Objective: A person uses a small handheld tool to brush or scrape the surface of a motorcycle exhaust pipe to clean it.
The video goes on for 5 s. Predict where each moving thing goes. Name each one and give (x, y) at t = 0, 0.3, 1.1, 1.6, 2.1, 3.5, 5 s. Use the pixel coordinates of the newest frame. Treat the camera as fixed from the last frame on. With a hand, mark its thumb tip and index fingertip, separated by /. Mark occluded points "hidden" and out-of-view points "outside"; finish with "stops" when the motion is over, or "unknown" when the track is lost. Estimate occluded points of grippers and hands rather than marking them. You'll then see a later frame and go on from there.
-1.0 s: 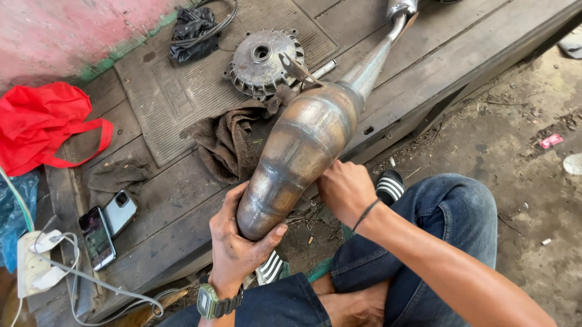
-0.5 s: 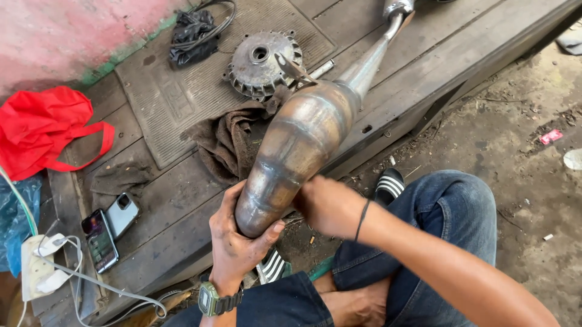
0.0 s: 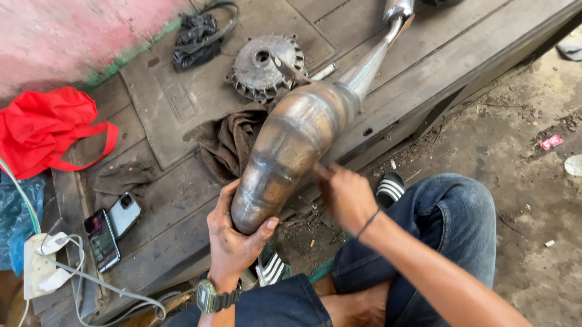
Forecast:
curved metal exhaust pipe: (303, 123) (291, 113) (281, 109) (263, 99) (256, 85) (240, 77) (282, 107)
small yellow brush: hidden (308, 170) (306, 178) (295, 188) (279, 201) (305, 168) (292, 200)
left hand: (276, 218)/(246, 182) (255, 210)/(230, 181) (234, 203)/(213, 181) (211, 186)/(200, 168) (184, 167)/(187, 161) (170, 147)/(176, 150) (242, 194)/(228, 184)
right hand: (319, 184)/(311, 171) (322, 191)/(315, 175) (313, 200)/(307, 190) (305, 205)/(298, 194) (295, 210)/(289, 199) (316, 196)/(308, 179) (318, 211)/(309, 198)

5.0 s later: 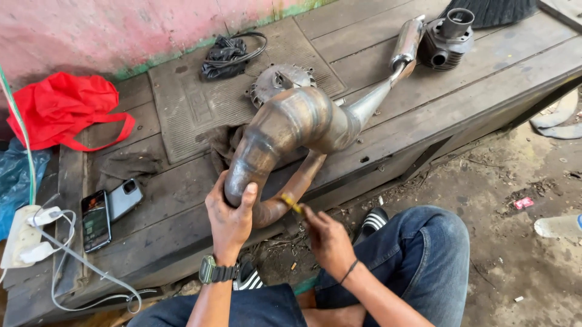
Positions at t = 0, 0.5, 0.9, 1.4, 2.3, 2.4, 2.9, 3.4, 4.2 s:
curved metal exhaust pipe: (305, 116) (303, 120) (301, 118) (296, 119) (291, 124) (293, 124) (305, 118) stops
small yellow brush: (294, 205) (309, 190) (288, 202) (310, 162) (303, 180) (291, 199) (306, 195) (291, 209) (312, 184)
right hand: (316, 219)/(309, 206) (321, 208)/(317, 194) (308, 210)/(303, 204) (324, 184)/(325, 191) (319, 197)/(314, 201) (311, 210)/(305, 207) (318, 218)/(309, 204) (307, 225)/(299, 211) (320, 186)/(328, 191)

